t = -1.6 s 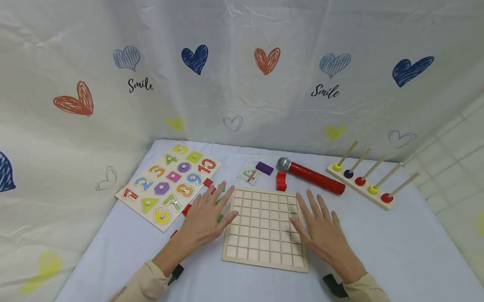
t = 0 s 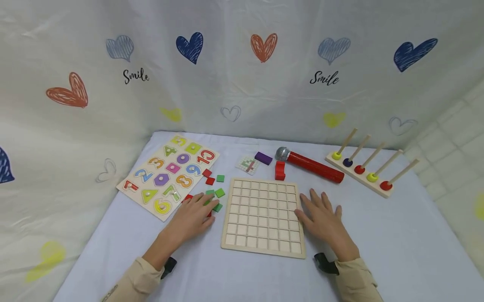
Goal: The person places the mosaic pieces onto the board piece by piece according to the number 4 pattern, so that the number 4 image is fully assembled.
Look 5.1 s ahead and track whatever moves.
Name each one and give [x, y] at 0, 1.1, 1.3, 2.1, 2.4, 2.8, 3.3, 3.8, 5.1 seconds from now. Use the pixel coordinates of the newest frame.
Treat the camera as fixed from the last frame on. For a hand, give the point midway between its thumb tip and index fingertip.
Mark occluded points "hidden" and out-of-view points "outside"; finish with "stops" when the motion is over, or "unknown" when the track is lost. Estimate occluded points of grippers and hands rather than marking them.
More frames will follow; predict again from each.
dark green square tile: [218, 207] [217, 210] [216, 209] [252, 192] [267, 188] [274, 188] stops
left hand: [222, 212] [227, 211] [225, 211] [262, 193] [279, 190] [284, 191] [283, 193] [274, 189] [234, 184]

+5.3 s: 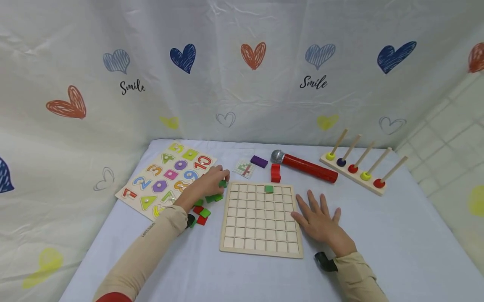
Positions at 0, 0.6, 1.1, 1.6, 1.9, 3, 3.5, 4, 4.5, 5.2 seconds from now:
dark green square tile: [222, 184] [246, 191] [261, 197] stops
light green square tile: [218, 197] [218, 197] [218, 197] [218, 197] [218, 197] [219, 195] [228, 196] [249, 202] stops
left hand: [232, 187] [254, 194] [268, 200] [268, 199] [264, 200] [229, 198] [239, 198] [261, 204] [262, 206] [260, 210]

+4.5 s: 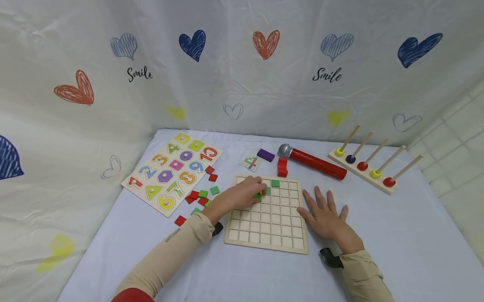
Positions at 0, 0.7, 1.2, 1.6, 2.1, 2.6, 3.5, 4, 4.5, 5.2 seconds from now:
light green square tile: [212, 205] [212, 205] [212, 205] [212, 205] [212, 205] [232, 203] [246, 204] stops
left hand: [269, 201] [266, 204] [242, 196] [224, 206] [222, 210] [240, 205] [252, 206] [237, 196] [224, 192] [232, 194]

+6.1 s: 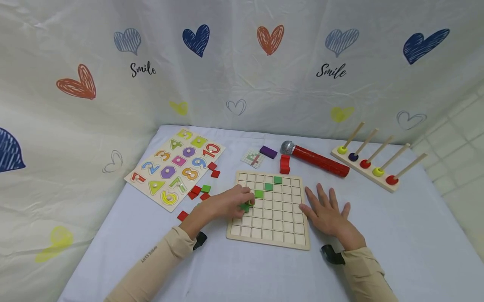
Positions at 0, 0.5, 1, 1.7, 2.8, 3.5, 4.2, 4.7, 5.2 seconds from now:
light green square tile: [206, 189] [206, 189] [206, 189] [207, 190] [235, 198] [256, 209] stops
left hand: [255, 211] [257, 210] [233, 197] [219, 191] [244, 201] [265, 212] [270, 214] [263, 211] [237, 207]

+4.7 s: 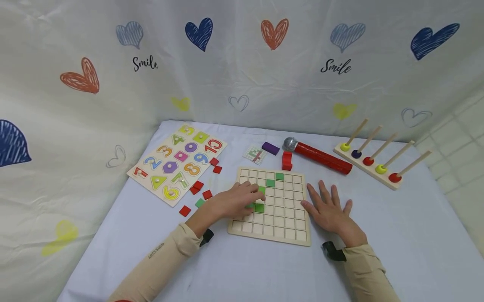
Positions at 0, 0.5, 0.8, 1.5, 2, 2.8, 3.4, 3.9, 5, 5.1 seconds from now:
dark green square tile: [200, 203] [200, 203] [201, 203] [202, 202] [218, 200] [256, 206] [270, 210] stops
left hand: [265, 208] [239, 203] [218, 203] [210, 206] [226, 206] [265, 212] [277, 214] [274, 214] [225, 207] [229, 206]

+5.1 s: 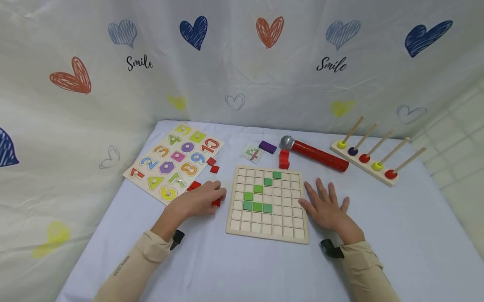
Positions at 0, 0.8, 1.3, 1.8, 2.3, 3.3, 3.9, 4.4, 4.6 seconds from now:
red square tile: [216, 202] [253, 193] [274, 186] [279, 184] stops
red square tile: [215, 169] [215, 169] [215, 169] [215, 169] [215, 169] hidden [223, 173] [246, 180] [257, 185]
left hand: [226, 206] [263, 197] [284, 189] [285, 187] [285, 186] [227, 173] [233, 175] [256, 184] [267, 188]

